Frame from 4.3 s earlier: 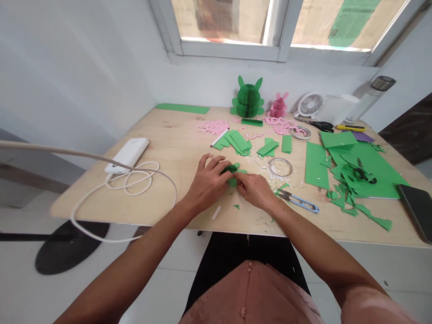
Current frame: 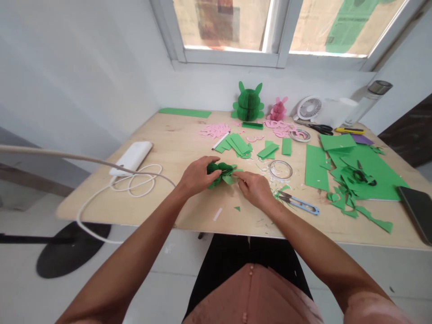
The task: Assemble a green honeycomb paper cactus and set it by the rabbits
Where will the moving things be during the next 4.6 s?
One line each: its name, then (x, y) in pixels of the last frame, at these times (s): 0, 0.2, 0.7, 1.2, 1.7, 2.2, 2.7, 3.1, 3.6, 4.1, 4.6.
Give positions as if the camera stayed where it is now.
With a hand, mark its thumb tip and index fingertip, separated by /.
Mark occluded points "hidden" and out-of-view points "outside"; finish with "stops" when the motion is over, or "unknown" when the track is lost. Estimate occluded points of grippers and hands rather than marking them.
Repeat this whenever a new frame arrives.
left hand: (219, 171)/(220, 160) (220, 172)/(221, 162) (219, 171)/(221, 163) (222, 176)/(225, 166) (223, 175)/(225, 165) (222, 174)/(225, 167) stops
right hand: (240, 180)/(231, 176) (238, 182)/(229, 177) (236, 184)/(226, 179) (236, 185)/(226, 180) (236, 186)/(227, 180) (234, 189)/(227, 181) (234, 189)/(227, 183) (234, 190)/(226, 182) (236, 184)/(226, 178) stops

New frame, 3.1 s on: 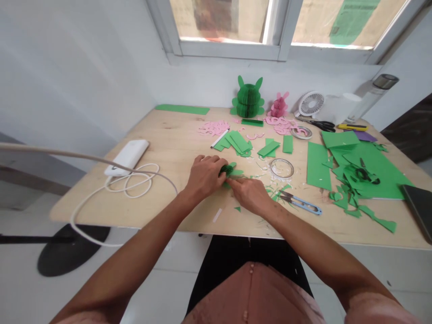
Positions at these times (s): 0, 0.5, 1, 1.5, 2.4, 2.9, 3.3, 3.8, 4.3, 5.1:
green honeycomb paper cactus: (229, 171) (228, 172) (227, 172) (227, 173) (226, 174) (226, 176) (224, 176) (224, 175) (223, 173) (206, 168)
left hand: (223, 173)/(226, 168) (223, 173)/(226, 167) (222, 173)/(226, 167) (222, 174)/(226, 168) (222, 175)/(226, 170) (222, 176)/(226, 170) (220, 184)/(230, 170) (220, 182)/(230, 172) (217, 180)/(225, 166) (200, 164)/(197, 152)
right hand: (234, 190)/(226, 182) (235, 184)/(226, 178) (236, 184)/(227, 177) (235, 185)/(226, 180) (235, 184)/(227, 178) (234, 186)/(226, 180) (235, 187)/(227, 178) (237, 186)/(229, 174) (239, 182)/(234, 164) (240, 178)/(235, 163)

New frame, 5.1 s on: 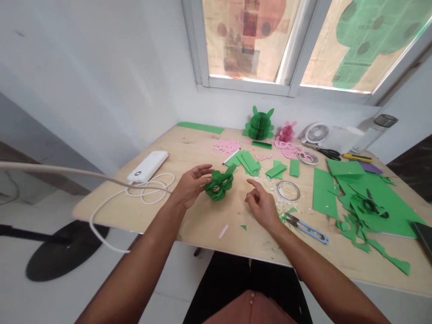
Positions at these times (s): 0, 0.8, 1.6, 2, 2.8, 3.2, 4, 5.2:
green honeycomb paper cactus: (219, 184) (244, 181) (247, 182) (245, 181) (241, 182) (243, 183) (247, 184) (239, 176)
left hand: (215, 180)/(213, 168) (236, 181)/(239, 172) (244, 189)/(245, 170) (246, 187)/(246, 173) (237, 183)/(240, 177) (238, 185)/(243, 178) (244, 188)/(249, 180) (236, 181)/(237, 172)
right hand: (249, 196)/(246, 181) (247, 189)/(264, 168) (251, 188)/(269, 168) (254, 187)/(268, 168) (259, 185)/(263, 171) (253, 188)/(260, 171) (254, 187)/(261, 170) (226, 229)/(226, 230)

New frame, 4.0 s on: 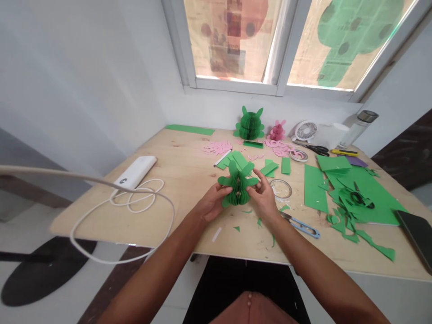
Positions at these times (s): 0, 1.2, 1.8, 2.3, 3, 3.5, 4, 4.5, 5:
green honeycomb paper cactus: (238, 184) (229, 177) (231, 176) (225, 184) (238, 194) (238, 196) (225, 214) (227, 217) (227, 225)
small white paper strip: (217, 235) (216, 235) (236, 242) (239, 238) stops
left hand: (234, 189)/(240, 181) (227, 182)/(227, 173) (228, 183)/(229, 174) (221, 185)/(224, 178) (229, 196)/(235, 189) (230, 198)/(226, 178) (207, 229)/(196, 207) (222, 220)/(219, 198) (227, 237)/(233, 208)
right hand: (245, 187)/(252, 170) (219, 232)/(219, 233) (239, 238)/(240, 243) (256, 215)/(250, 212) (255, 200)/(253, 200) (251, 208)/(245, 208) (240, 222)/(236, 225) (247, 227)/(242, 222) (247, 232)/(241, 228)

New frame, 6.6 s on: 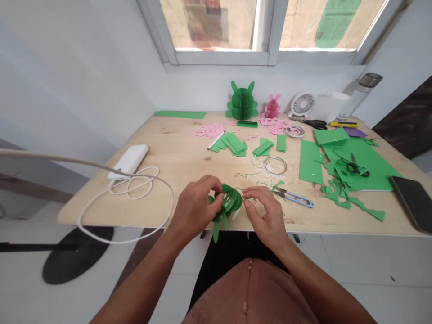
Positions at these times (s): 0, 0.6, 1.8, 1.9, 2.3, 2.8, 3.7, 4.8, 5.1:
green honeycomb paper cactus: (227, 203) (228, 196) (227, 194) (227, 194) (226, 193) (225, 191) (228, 193) (228, 191) (227, 189)
left hand: (220, 195)/(222, 197) (219, 193)/(220, 196) (218, 193)/(220, 197) (219, 193)/(220, 196) (217, 190)/(218, 194) (217, 190)/(218, 192) (219, 186)/(220, 190) (224, 181)/(225, 183) (226, 179)/(226, 180)
right hand: (247, 202)/(241, 200) (238, 200)/(236, 198) (238, 196)/(234, 197) (238, 196)/(234, 198) (239, 196)/(235, 196) (240, 196)/(241, 189) (238, 195)/(240, 177) (236, 191)/(242, 176) (237, 190)/(243, 178)

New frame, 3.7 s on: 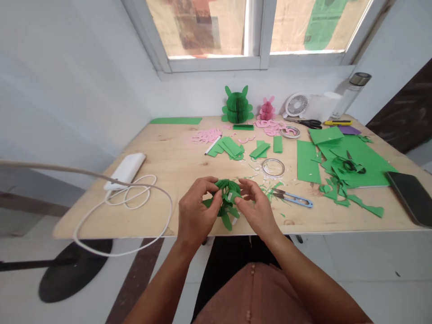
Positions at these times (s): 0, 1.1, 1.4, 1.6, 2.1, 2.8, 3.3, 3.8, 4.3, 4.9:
green honeycomb paper cactus: (227, 198) (226, 195) (226, 194) (225, 193) (228, 185) (230, 187) (228, 184) stops
left hand: (217, 191)/(218, 195) (221, 186)/(223, 188) (223, 184)/(223, 184) (224, 183)/(225, 183) (228, 200)/(233, 200) (230, 199)/(237, 195) (229, 194)/(230, 198) (230, 192)/(231, 195) stops
right hand: (237, 199)/(238, 181) (235, 195)/(240, 179) (235, 194)/(241, 181) (236, 193)/(243, 179) (238, 187)/(245, 177) (240, 189)/(243, 178) (238, 187)/(241, 178) stops

